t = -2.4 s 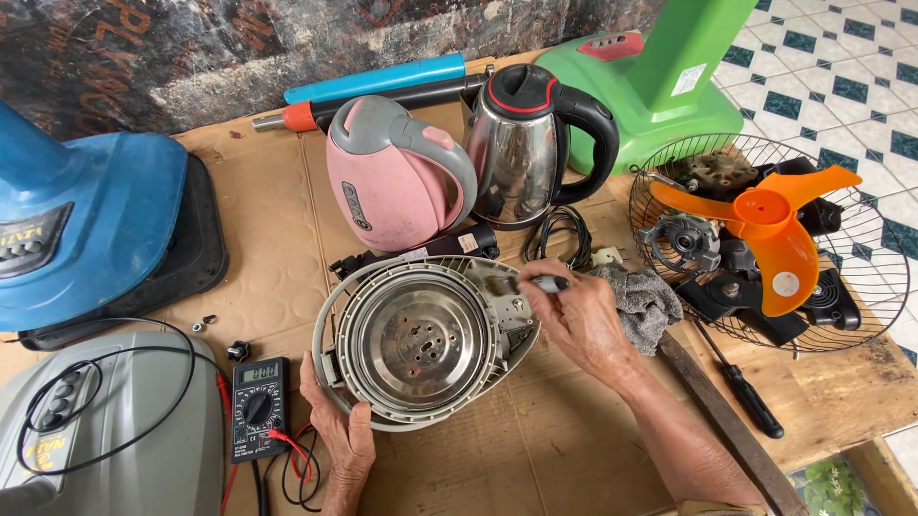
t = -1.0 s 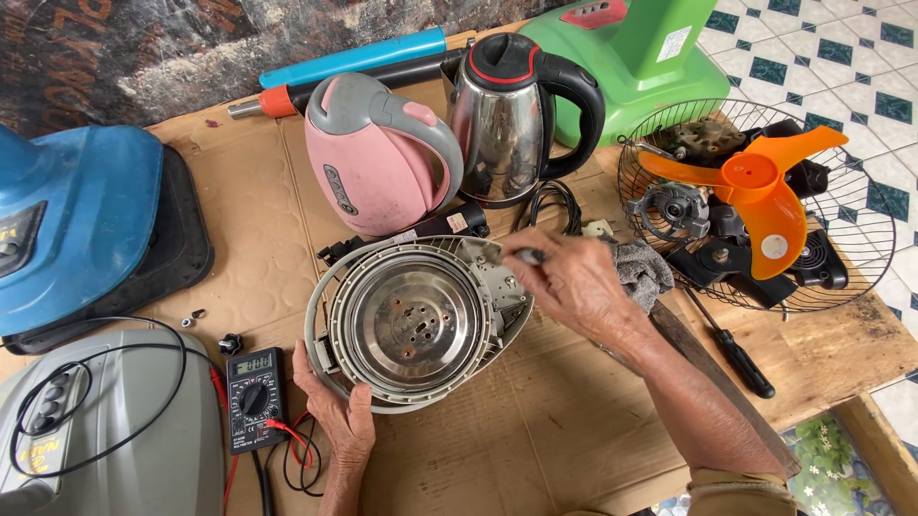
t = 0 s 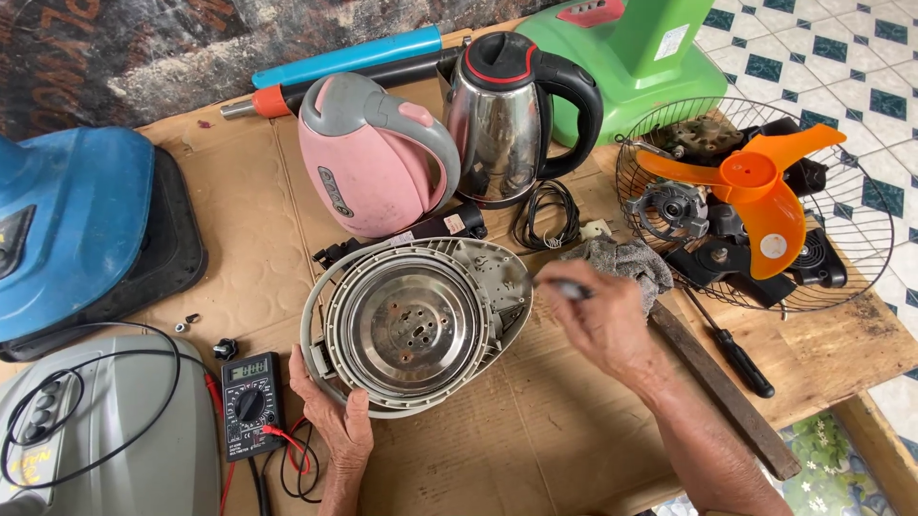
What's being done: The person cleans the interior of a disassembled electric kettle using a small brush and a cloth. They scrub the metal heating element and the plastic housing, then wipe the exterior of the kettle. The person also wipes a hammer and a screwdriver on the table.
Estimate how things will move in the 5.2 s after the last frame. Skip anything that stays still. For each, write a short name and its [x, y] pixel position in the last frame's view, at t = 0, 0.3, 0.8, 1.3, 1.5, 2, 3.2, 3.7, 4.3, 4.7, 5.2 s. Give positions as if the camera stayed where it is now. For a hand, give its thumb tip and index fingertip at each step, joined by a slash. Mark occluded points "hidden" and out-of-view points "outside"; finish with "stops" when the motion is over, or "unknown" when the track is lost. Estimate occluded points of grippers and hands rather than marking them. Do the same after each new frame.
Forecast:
small black-handled brush: [551, 285] [561, 283] [539, 314] [537, 324] [550, 312] [531, 335] [511, 353] [502, 387] [485, 426] [538, 368] [541, 341]
right hand: [549, 284]/[547, 287] [556, 283]/[558, 276] [539, 310]/[540, 315] [531, 319]/[531, 312] [541, 306]/[540, 307] [523, 336]/[540, 358] [495, 359]/[507, 358] [490, 399]/[516, 412] [513, 420]/[483, 437] [543, 387]/[521, 375] [517, 345]/[514, 338]

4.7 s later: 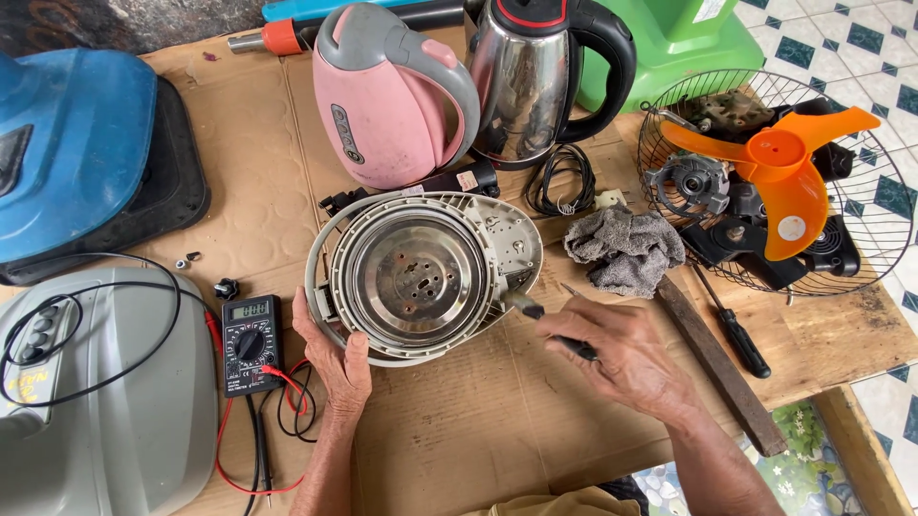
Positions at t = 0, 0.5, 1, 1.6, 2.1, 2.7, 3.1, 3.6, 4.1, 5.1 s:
small black-handled brush: [545, 321] [550, 296] [539, 284] [535, 248] [523, 225] [527, 168] [479, 177] [460, 140] [313, 232] [392, 162]
right hand: [549, 341]/[528, 327] [526, 297]/[523, 291] [532, 286]/[530, 280] [533, 247]/[531, 242] [514, 221]/[508, 218] [519, 162]/[518, 160] [472, 175]/[466, 181] [444, 139]/[449, 146] [308, 250]/[308, 253] [384, 164]/[407, 187]

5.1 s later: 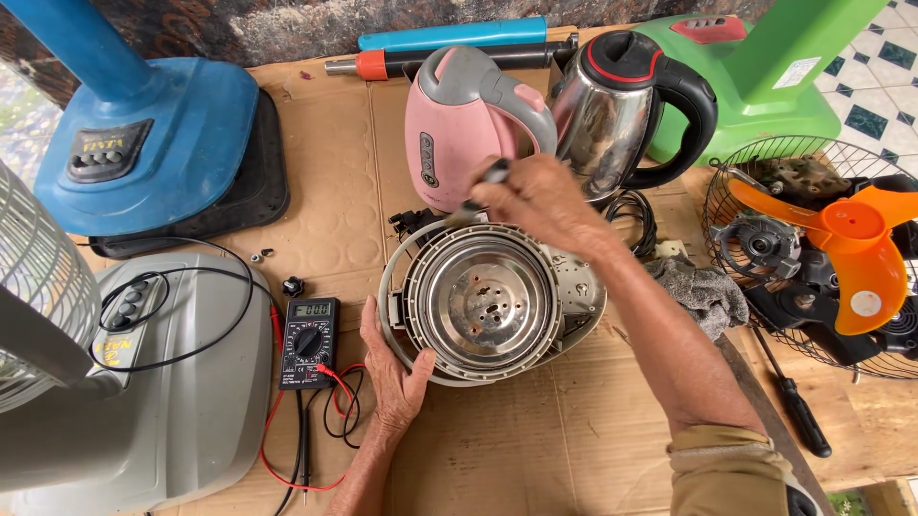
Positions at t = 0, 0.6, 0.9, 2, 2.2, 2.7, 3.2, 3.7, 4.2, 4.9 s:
small black-handled brush: [480, 191] [430, 260] [434, 288] [480, 380] [429, 345] [410, 341] [482, 441] [511, 436] [486, 402] [589, 403]
left hand: [430, 347]/[363, 295] [378, 338]/[362, 296] [355, 345]/[370, 300] [351, 343]/[375, 300] [353, 342]/[377, 297] [361, 341]/[380, 299] [366, 348]/[384, 306] [367, 346]/[383, 305] [356, 346]/[381, 305] [417, 344]/[386, 307]
right hand: [474, 192]/[489, 215] [397, 260]/[415, 266] [382, 296]/[408, 302] [435, 387]/[456, 393] [395, 342]/[410, 354] [388, 330]/[412, 342] [460, 445]/[484, 443] [483, 438]/[508, 440] [474, 415]/[481, 416] [572, 421]/[574, 406]

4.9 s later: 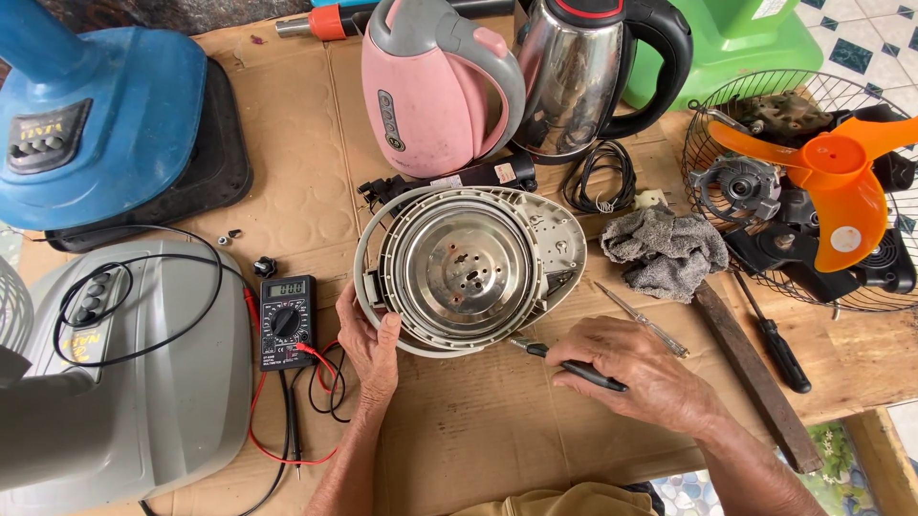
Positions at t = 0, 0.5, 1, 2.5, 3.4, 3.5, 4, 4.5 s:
small black-handled brush: [565, 363] [566, 373] [579, 356] [589, 325] [582, 333] [594, 329] [578, 353] [539, 379]
left hand: [392, 317]/[359, 281] [385, 311]/[356, 282] [380, 311]/[358, 281] [367, 318]/[350, 282] stops
right hand: [549, 381]/[550, 367] [550, 389]/[557, 383] [566, 383]/[565, 365] [578, 335]/[578, 334] [568, 334]/[575, 338] [585, 333]/[586, 338] [557, 367]/[568, 360] [519, 409]/[536, 383]

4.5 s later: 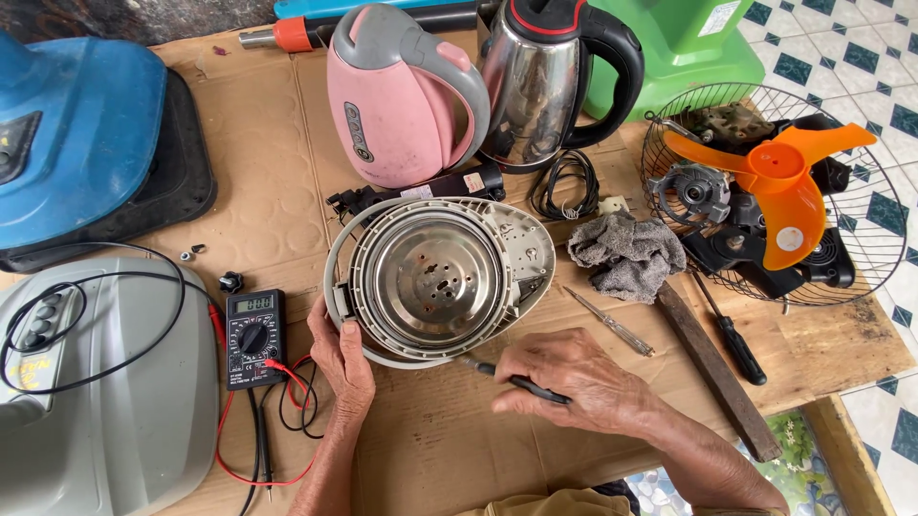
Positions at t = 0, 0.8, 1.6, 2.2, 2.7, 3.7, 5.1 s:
small black-handled brush: [512, 378] [345, 249] [510, 151] [439, 197] [449, 236] [431, 282] [500, 348]
left hand: [347, 326]/[329, 295] [316, 328]/[331, 293] [350, 325]/[330, 292] [344, 324]/[332, 290] [332, 321]/[321, 283] [353, 324]/[328, 294] [366, 331]/[332, 294]
right hand: [493, 408]/[510, 383] [307, 253]/[337, 255] [475, 135]/[508, 153] [409, 198]/[429, 203] [419, 234]/[433, 244] [402, 291]/[414, 289] [478, 362]/[494, 359]

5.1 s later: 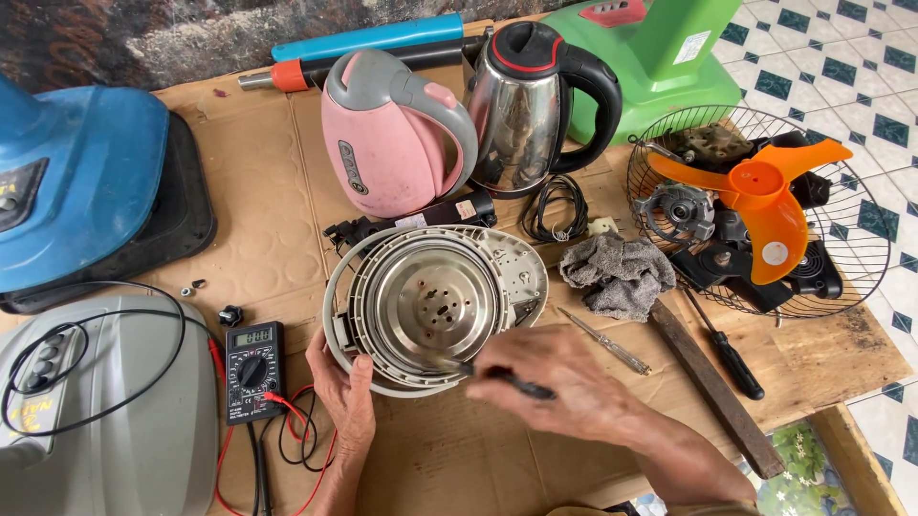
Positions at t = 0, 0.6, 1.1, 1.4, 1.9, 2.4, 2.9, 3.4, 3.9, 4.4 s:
grey electric kettle housing with steel plate: [433, 308] [439, 303] [412, 278] [414, 281] [414, 293] [419, 301] [430, 321] [444, 286] [473, 327] [474, 351]
small black-handled brush: [492, 376] [538, 366] [529, 322] [471, 394] [508, 383] [559, 367] [549, 324] [551, 269] [579, 333] [572, 375]
left hand: [362, 361]/[329, 325] [385, 339]/[338, 315] [380, 326]/[295, 280] [376, 334]/[294, 293] [368, 360]/[294, 311] [383, 366]/[300, 315] [376, 388]/[312, 317] [388, 344]/[331, 278] [418, 364]/[382, 328] [410, 385]/[391, 338]
right hand: [470, 391]/[487, 386] [523, 391]/[537, 377] [530, 341]/[527, 330] [455, 425]/[473, 406] [483, 400]/[498, 391] [545, 388]/[555, 378] [539, 299]/[529, 258] [535, 252]/[526, 222] [565, 322]/[556, 259] [559, 356]/[548, 301]

